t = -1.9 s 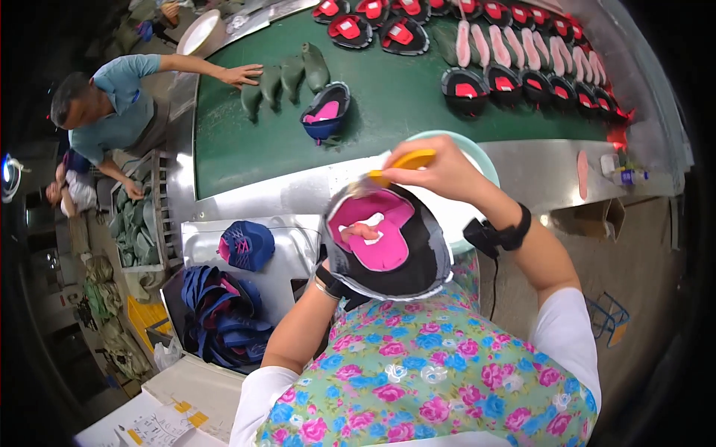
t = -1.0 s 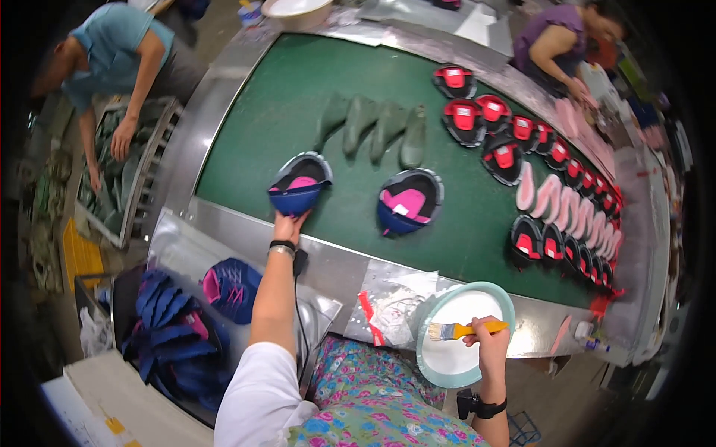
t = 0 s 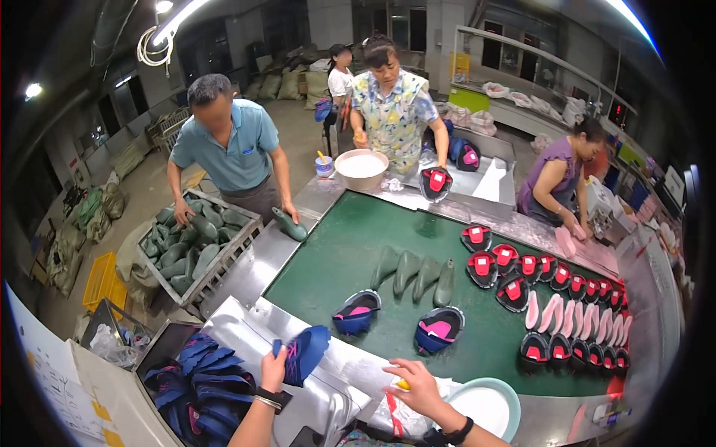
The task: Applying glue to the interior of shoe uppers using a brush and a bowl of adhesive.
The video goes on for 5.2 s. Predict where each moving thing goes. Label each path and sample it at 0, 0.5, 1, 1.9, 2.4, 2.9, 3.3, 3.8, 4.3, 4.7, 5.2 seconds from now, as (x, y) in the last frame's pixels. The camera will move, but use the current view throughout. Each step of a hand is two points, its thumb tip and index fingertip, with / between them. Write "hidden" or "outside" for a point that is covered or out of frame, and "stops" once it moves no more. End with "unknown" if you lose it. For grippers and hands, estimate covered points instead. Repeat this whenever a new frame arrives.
yellow-handled glue brush: (403, 384) (404, 411) (480, 408) (482, 417) (471, 436) (481, 419) (436, 404) (470, 409) (451, 342) (436, 348) (429, 343)
navy shoe upper with pink tongue: (439, 330) (439, 330) (439, 330) (439, 330) (439, 330) (439, 330) (439, 330) (439, 330) (439, 327) (425, 331) (413, 324)
navy shoe upper with pink tongue: (302, 354) (370, 363) (352, 424) (429, 432) (431, 406) (406, 398) (409, 431) (372, 391) (299, 297) (310, 301) (313, 304)
left hand: (284, 348)/(287, 352) (345, 392)/(339, 367) (332, 422)/(332, 402) (416, 428)/(423, 410) (418, 410)/(419, 384) (389, 392)/(397, 391) (408, 411)/(420, 405) (352, 387)/(361, 376) (285, 308)/(289, 303) (293, 312)/(296, 309) (286, 313)/(288, 321)
right hand: (388, 386)/(388, 370) (390, 418)/(389, 396) (483, 394)/(479, 398) (479, 422)/(483, 415) (470, 432)/(469, 437) (479, 418)/(482, 419) (435, 414)/(433, 404) (476, 396)/(473, 407) (437, 342)/(441, 333) (423, 351)/(424, 346) (410, 350)/(413, 336)

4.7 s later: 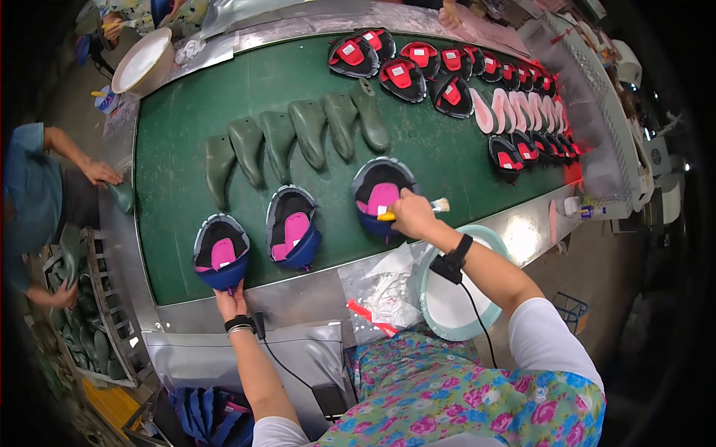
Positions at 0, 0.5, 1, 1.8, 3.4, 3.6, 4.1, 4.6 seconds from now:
yellow-handled glue brush: (412, 211) (404, 213) (333, 242) (300, 256) (330, 355) (320, 363) (311, 348) (311, 341)
navy shoe upper with pink tongue: (384, 197) (366, 197) (388, 194) stops
navy shoe upper with pink tongue: (292, 227) (292, 227) (293, 231) (322, 219) stops
navy shoe upper with pink tongue: (222, 253) (229, 253) (242, 254) (261, 240) stops
navy shoe upper with pink tongue: hidden hidden hidden hidden (238, 386) (259, 359) (250, 392) (250, 392)
left hand: (219, 281)/(217, 272) (216, 294)/(224, 293) (232, 270)/(224, 271) (246, 403)/(225, 396) (219, 393)/(208, 388) (235, 359)/(225, 359) (123, 336)/(95, 284) (346, 427)/(341, 408)
right hand: (398, 224)/(396, 216) (385, 234)/(378, 214) (314, 254)/(310, 247) (280, 270)/(282, 258) (325, 352)/(301, 347) (317, 360)/(294, 354) (306, 350)/(289, 342) (303, 350)/(298, 342)

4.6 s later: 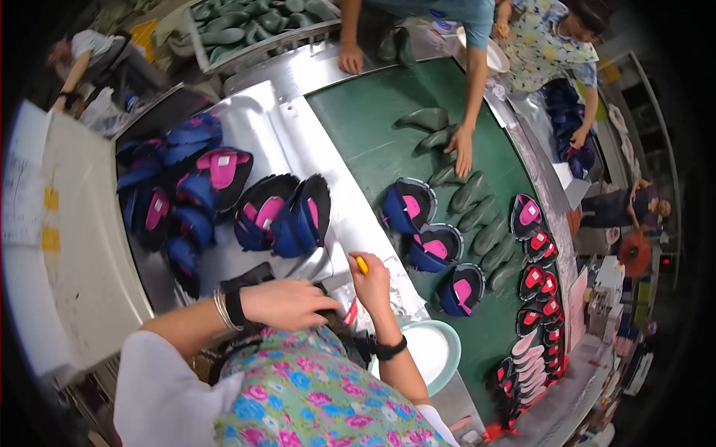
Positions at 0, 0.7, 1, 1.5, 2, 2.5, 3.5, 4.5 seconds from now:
yellow-handled glue brush: (362, 266) (317, 246) (318, 244) (319, 241) (346, 294) (414, 378) (426, 372) (435, 357)
navy shoe upper with pink tongue: (304, 216) (308, 211) (309, 192) (320, 199) (378, 244) (313, 351) (378, 350) (375, 305)
left hand: (322, 321)/(340, 310) (298, 38)/(332, 37) (272, 76)/(328, 47) (289, 237)/(291, 204) (332, 266)/(353, 187) (283, 339)/(313, 317) (356, 322)/(367, 317) (364, 273)/(371, 273)
right hand: (352, 261)/(355, 255) (309, 254)/(317, 239) (303, 248)/(307, 233) (315, 242)/(317, 229) (341, 295)/(346, 275) (422, 375)/(416, 373) (422, 375)/(426, 372) (430, 360)/(436, 354)

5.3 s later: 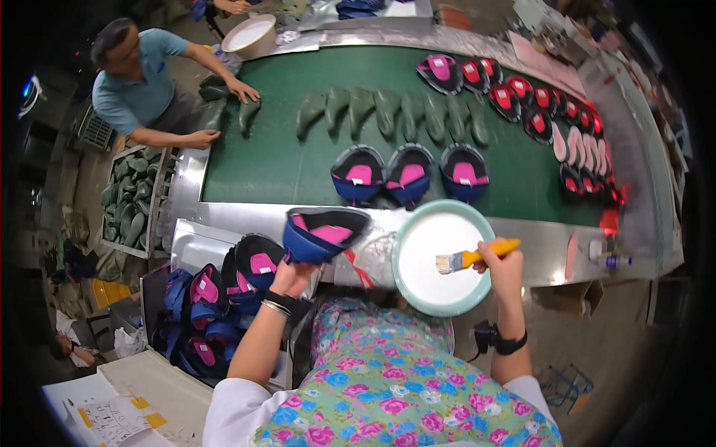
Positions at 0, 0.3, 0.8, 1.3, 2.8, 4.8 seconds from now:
yellow-handled glue brush: (475, 256) (426, 253) (273, 283) (279, 273) (447, 268) (426, 257)
navy shoe upper with pink tongue: (324, 232) (287, 176) (302, 169) stops
navy shoe upper with pink tongue: (257, 264) (257, 264) (266, 261) (274, 254) (341, 322) (341, 258)
left hand: (301, 242)/(311, 233) (293, 200)/(283, 189) (240, 293)/(234, 282) (263, 277)/(242, 243) (323, 327)/(325, 298) (313, 254)/(320, 249)
right hand: (479, 245)/(479, 253) (422, 234)/(419, 241) (277, 286)/(274, 275) (268, 288)/(268, 270) (444, 269)/(449, 264) (422, 257)/(426, 255)

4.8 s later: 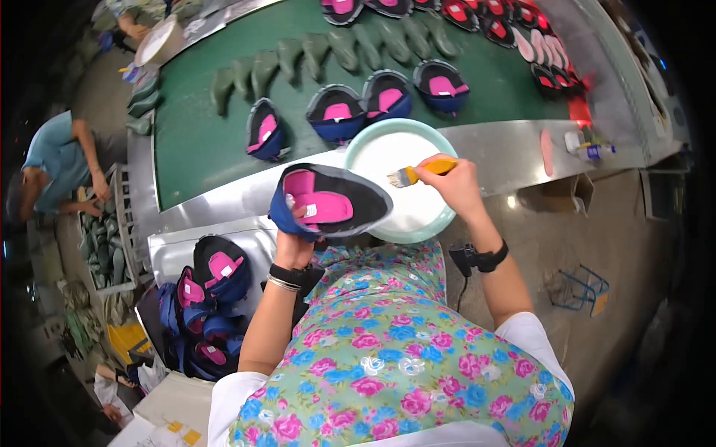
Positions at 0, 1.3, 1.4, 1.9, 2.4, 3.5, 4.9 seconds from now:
yellow-handled glue brush: (421, 172) (374, 179) (358, 187) (236, 250) (247, 275) (227, 246) (375, 196)
navy shoe upper with pink tongue: (328, 203) (214, 158) (223, 150) (231, 139) stops
navy shoe upper with pink tongue: (222, 268) (222, 268) (222, 268) (219, 266) (220, 267) (191, 234) (313, 224)
left hand: (297, 210)/(303, 203) (224, 179)/(218, 171) (234, 173)/(227, 166) (215, 281)/(209, 283) (202, 293)/(215, 284) (213, 263)/(208, 252) (297, 234)/(295, 211)
right hand: (416, 172)/(420, 170) (375, 163)/(379, 172) (356, 170)/(359, 179) (239, 254)/(234, 249) (249, 277)/(243, 275) (215, 262)/(224, 252) (372, 194)/(380, 195)

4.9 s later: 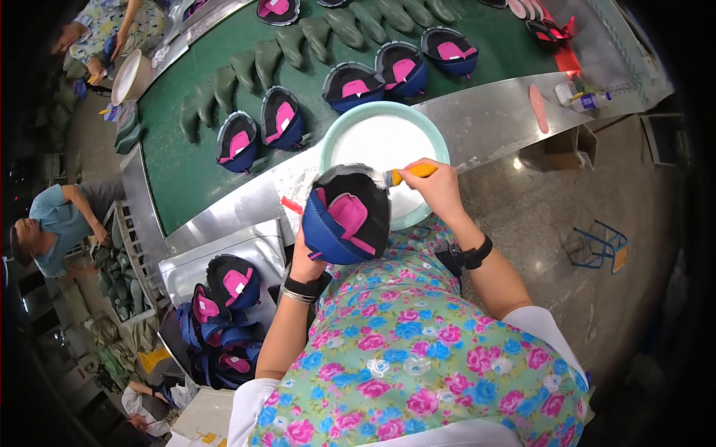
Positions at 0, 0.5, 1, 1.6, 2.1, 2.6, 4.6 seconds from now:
yellow-handled glue brush: (403, 174) (384, 196) (279, 235) (362, 165) (421, 142) (543, 119) hidden
navy shoe upper with pink tongue: (345, 216) (306, 196) (319, 255) (219, 210) (203, 169) stops
left hand: (327, 228)/(319, 204) (290, 217)/(287, 202) (293, 227)/(311, 212) (219, 228)/(223, 216) (223, 197)/(225, 196) (265, 54)/(261, 57) (288, 21)/(278, 22)
right hand: (400, 173)/(407, 172) (384, 190)/(391, 192) (294, 243)/(281, 233) (361, 157)/(366, 159) (424, 133)/(426, 135) (547, 116)/(546, 118) (481, 39)/(485, 46)

